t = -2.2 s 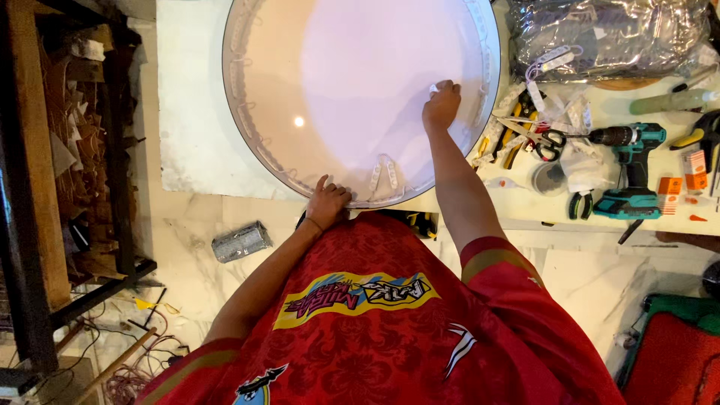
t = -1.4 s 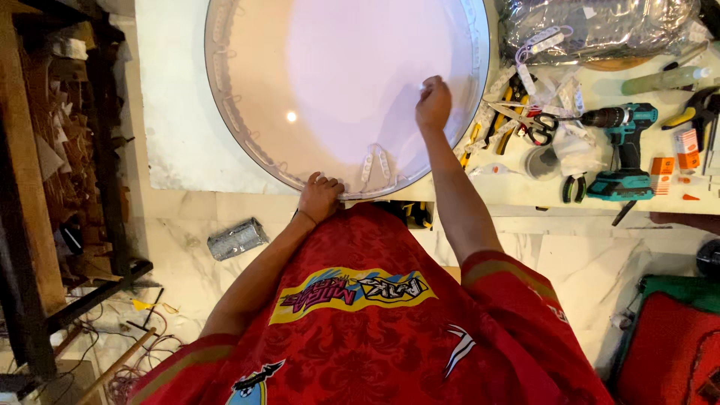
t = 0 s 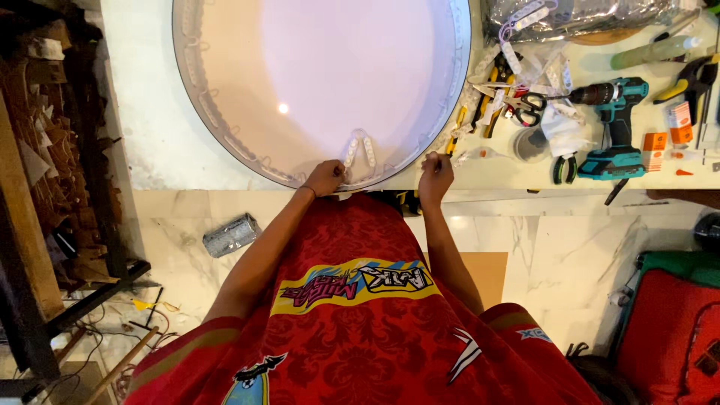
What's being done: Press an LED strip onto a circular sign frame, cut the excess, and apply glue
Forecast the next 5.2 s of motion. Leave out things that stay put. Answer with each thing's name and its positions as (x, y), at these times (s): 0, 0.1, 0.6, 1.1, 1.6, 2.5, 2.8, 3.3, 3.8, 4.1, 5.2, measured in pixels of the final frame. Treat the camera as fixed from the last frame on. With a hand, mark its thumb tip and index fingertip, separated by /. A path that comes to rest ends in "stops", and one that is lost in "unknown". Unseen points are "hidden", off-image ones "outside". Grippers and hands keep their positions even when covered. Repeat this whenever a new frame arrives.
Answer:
short white LED strip piece: (360, 150) (360, 150) (350, 154) (348, 159) (347, 160) (350, 157) (359, 151) (360, 149) (358, 149) (352, 149) (351, 143)
black-handled scissors: (519, 105) (519, 105) (519, 105) (519, 105) (519, 105) (519, 105) (519, 105) (519, 104) (525, 95) (564, 94) (521, 78)
right hand: (435, 153)/(428, 158) (437, 147)/(434, 141) (348, 168)/(341, 163) (348, 168)/(343, 160) (349, 168)/(343, 160) (358, 152)/(344, 145) (482, 95)/(487, 79) (529, 125)/(534, 104) (543, 109)/(539, 92) (588, 105)/(587, 78) (511, 96)/(532, 82)

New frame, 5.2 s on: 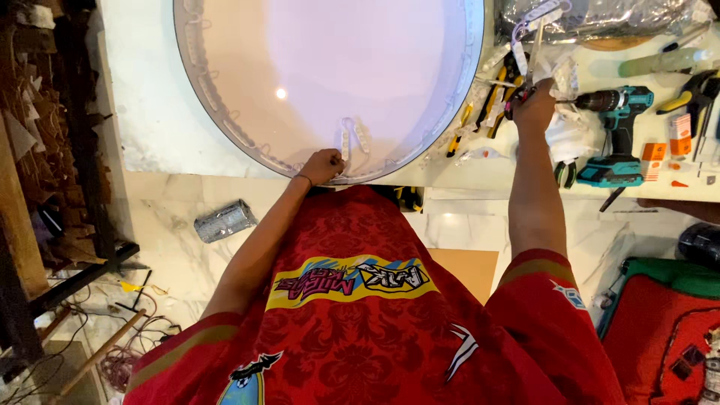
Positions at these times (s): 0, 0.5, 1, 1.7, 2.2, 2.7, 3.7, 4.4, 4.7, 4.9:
black-handled scissors: (529, 81) (522, 103) stops
yellow utility knife: (459, 132) (459, 132) (463, 121) (479, 121) (429, 114) (363, 156) (348, 163) (337, 166) stops
right hand: (517, 99)/(538, 86) (455, 133)/(467, 125) (457, 140)/(469, 125) (476, 131)/(487, 115) (428, 125)/(427, 120) (373, 166)/(368, 155) (347, 166)/(347, 157) (335, 167)/(329, 165) stops

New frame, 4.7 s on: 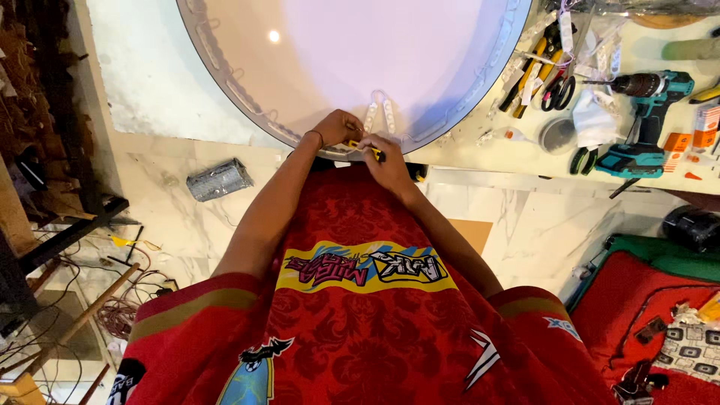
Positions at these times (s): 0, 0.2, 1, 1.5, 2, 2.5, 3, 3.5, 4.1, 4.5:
left hand: (364, 135)/(363, 134) (361, 136)/(363, 133) (361, 136)/(364, 134) (364, 133)/(365, 134) (363, 134)/(364, 135) (360, 135)/(361, 138) (360, 134)/(361, 136) (354, 130)/(361, 126) (329, 157)/(334, 151) (329, 157)/(332, 150)
right hand: (365, 148)/(358, 148) (366, 149)/(359, 145) (356, 148)/(357, 148) (355, 138)/(355, 144) (351, 136)/(354, 139) (347, 141)/(352, 138) (348, 137)/(351, 127) (347, 139)/(353, 144) (350, 141)/(357, 146) (352, 144)/(359, 149)

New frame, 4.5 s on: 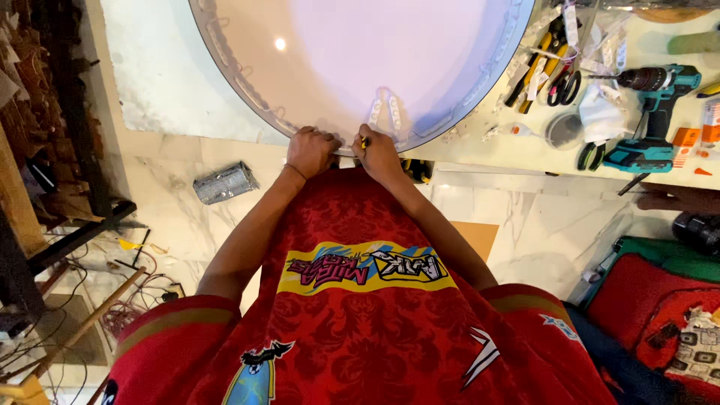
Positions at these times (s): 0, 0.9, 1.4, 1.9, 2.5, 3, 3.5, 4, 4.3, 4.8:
right hand: (356, 139)/(363, 144) (352, 145)/(361, 146) (352, 147)/(360, 148) (356, 147)/(364, 149) (351, 151)/(360, 156) (360, 144)/(364, 148) (352, 152)/(361, 150) (359, 146)/(369, 148) (354, 150)/(363, 154) (351, 155)/(359, 153)

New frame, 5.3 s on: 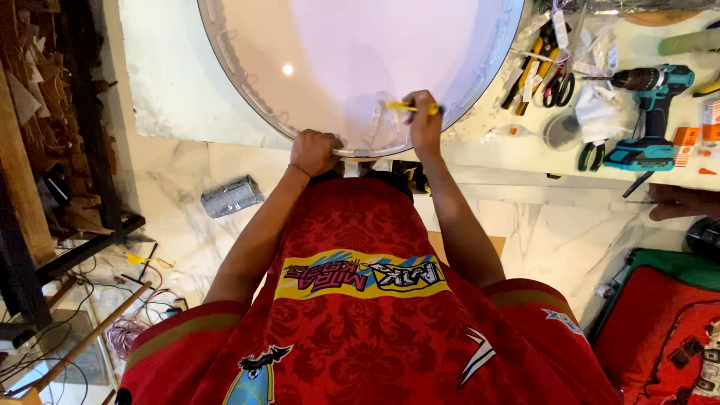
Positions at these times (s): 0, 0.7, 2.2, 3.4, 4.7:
round white sign frame: (360, 28) (360, 28) (360, 15) (348, 18) (348, 12)
short white LED strip piece: (382, 113) hidden (561, 74) (536, 88) (536, 88)
yellow utility knife: (412, 108) (377, 97) (603, 70) (492, 112) (492, 112)
small glue bottle: (513, 132) (513, 132) (513, 132) (497, 131) (504, 78)
left hand: (338, 157)/(338, 150) (337, 157)/(338, 151) (340, 157)/(340, 152) (326, 157)/(328, 151) (293, 138)/(253, 126)
right hand: (420, 94)/(407, 103) (371, 119)/(383, 93) (573, 73)/(563, 72) (491, 124)/(499, 118) (486, 69)/(500, 79)

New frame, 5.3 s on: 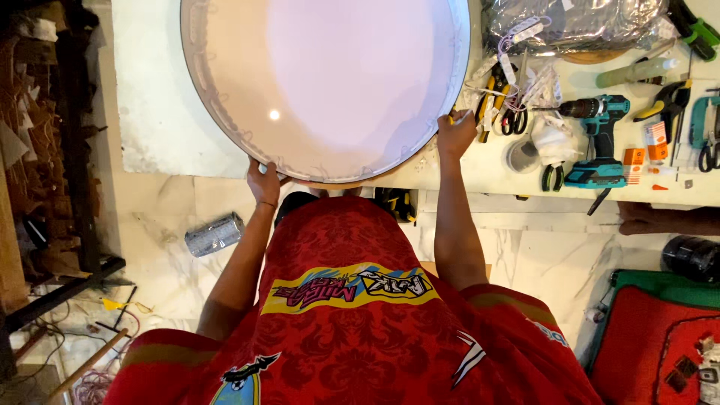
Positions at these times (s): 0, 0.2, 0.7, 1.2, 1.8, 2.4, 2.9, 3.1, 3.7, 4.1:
round white sign frame: (325, 55) (327, 57) (335, 63) (338, 66) stops
small glue bottle: (459, 117) (448, 135) (438, 163) (352, 153) (343, 159) (341, 165) (343, 162) (343, 163) (342, 165) (343, 169)
left hand: (273, 161)/(255, 148) (268, 156)/(253, 139) (234, 127)/(219, 123) (327, 195)/(328, 176) (320, 187)/(324, 175) (322, 186)/(325, 177) (323, 185)/(326, 177) (323, 185)/(326, 175) (322, 187)/(326, 182) (322, 189)/(326, 183)
right hand: (445, 116)/(454, 119) (437, 134)/(446, 138) (430, 154)/(435, 157) (345, 158)/(343, 156) (333, 178)/(332, 173) stops

